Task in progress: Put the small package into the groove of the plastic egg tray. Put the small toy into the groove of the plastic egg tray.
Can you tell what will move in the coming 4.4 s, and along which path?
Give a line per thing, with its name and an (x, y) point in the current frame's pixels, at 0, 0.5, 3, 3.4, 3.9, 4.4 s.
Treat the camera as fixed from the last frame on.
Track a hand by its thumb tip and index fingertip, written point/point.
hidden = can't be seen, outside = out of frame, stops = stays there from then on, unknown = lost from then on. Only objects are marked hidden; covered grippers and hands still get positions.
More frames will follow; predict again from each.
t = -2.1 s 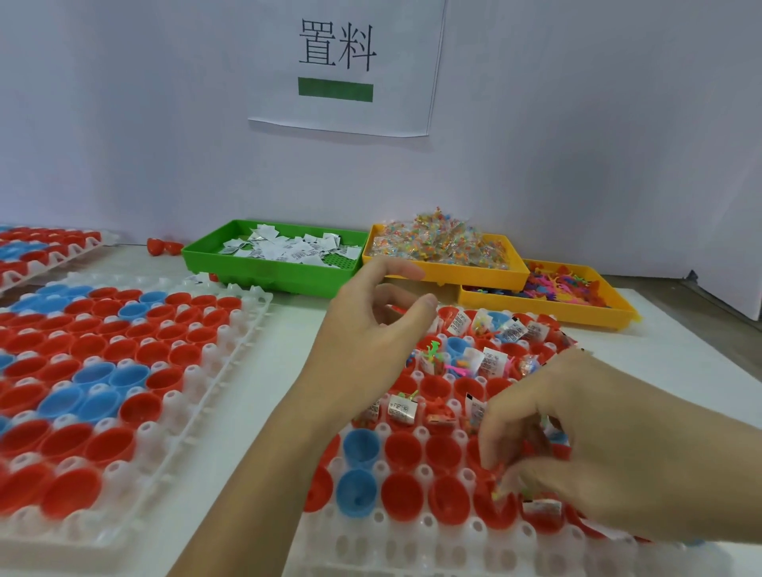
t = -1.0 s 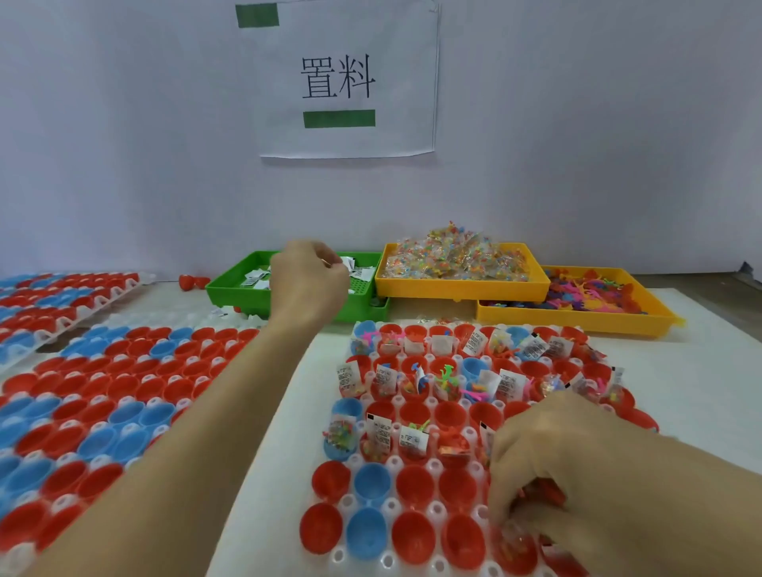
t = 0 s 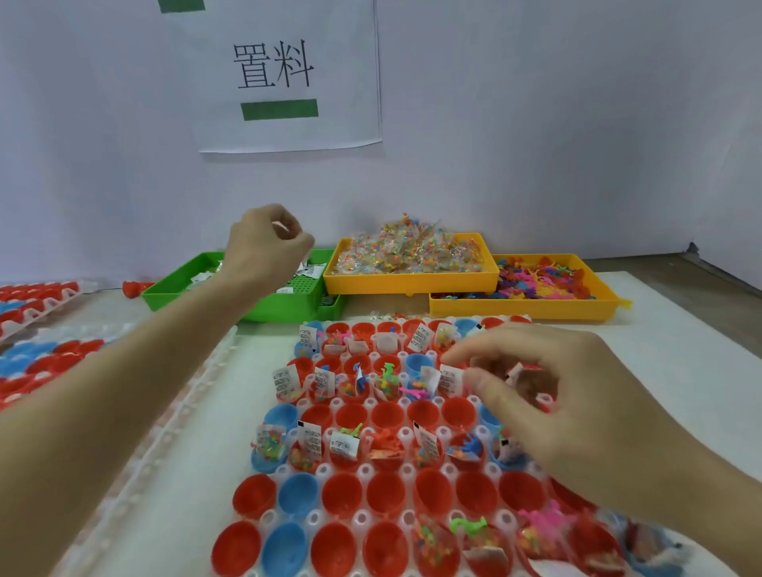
small white printed sachet: hidden (407, 382) (440, 557) stops
small pink toy figure: hidden hidden hidden hidden (544, 261) (404, 364)

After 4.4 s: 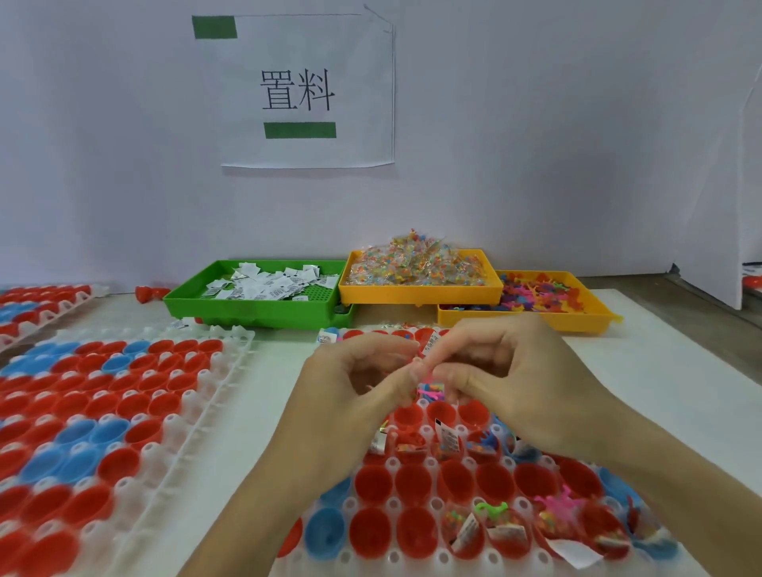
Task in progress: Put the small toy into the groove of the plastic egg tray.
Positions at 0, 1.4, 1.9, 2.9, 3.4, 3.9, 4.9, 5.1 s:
small pink toy figure: (423, 368) hidden (409, 518) stops
clear packet of colorful bits: hidden hidden hidden (424, 279) hidden hidden (408, 441) hidden

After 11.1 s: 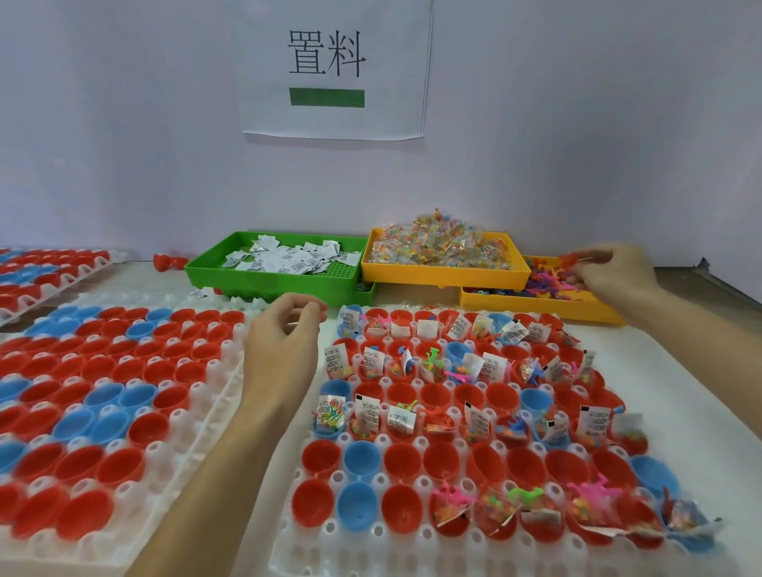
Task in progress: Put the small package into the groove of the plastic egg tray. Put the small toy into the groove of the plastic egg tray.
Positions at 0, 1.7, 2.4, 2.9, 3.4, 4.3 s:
small red toy figure: (569, 261) (400, 485) (401, 494) stops
clear packet of colorful bits: hidden hidden (488, 242) (483, 233) (436, 350) hidden
left hand: (311, 303)/(329, 306) (408, 496)/(417, 473) (356, 309)/(366, 316) (353, 309)/(364, 311) (429, 351)/(423, 349) unknown
right hand: (575, 270)/(568, 258) (512, 318)/(498, 314) (483, 255)/(497, 255) (489, 224)/(484, 225) (445, 344)/(435, 342) unknown

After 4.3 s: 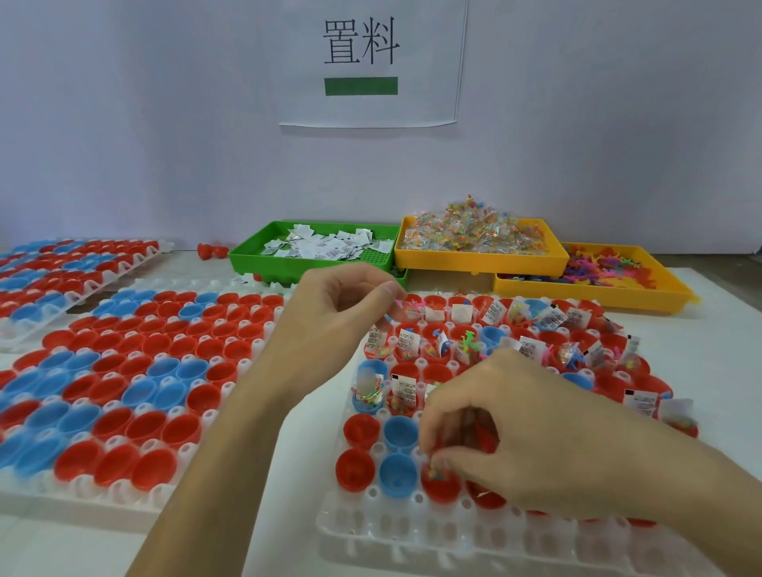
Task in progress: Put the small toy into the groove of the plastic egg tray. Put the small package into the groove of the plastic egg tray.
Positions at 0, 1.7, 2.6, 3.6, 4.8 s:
small white printed sachet: hidden hidden (373, 228) (437, 315) hidden

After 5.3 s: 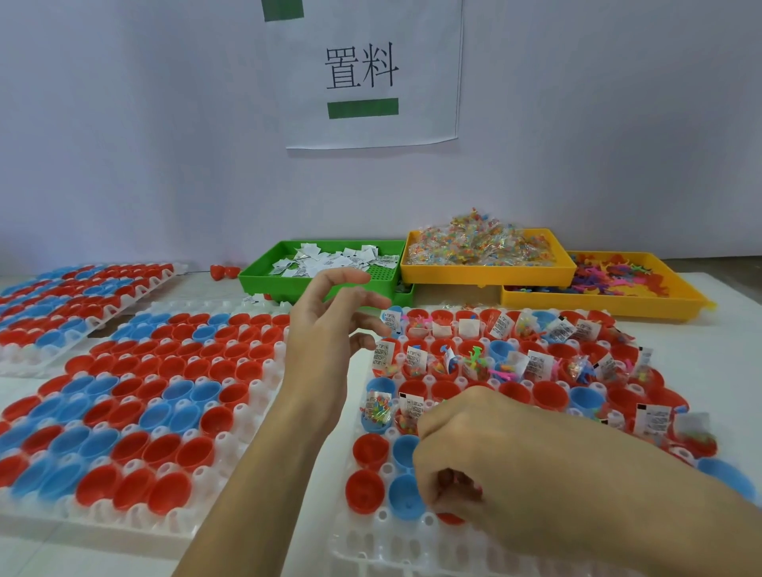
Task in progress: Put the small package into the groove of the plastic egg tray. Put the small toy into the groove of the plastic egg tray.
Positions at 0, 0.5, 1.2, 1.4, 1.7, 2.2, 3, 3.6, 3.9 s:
left hand: (363, 294)/(373, 279) (439, 337)/(461, 349) (435, 338)/(462, 343) (435, 337)/(461, 342) (435, 335)/(461, 338) (433, 335)/(459, 341) (432, 336)/(460, 338) (540, 262)/(541, 242) (530, 279)/(532, 266)

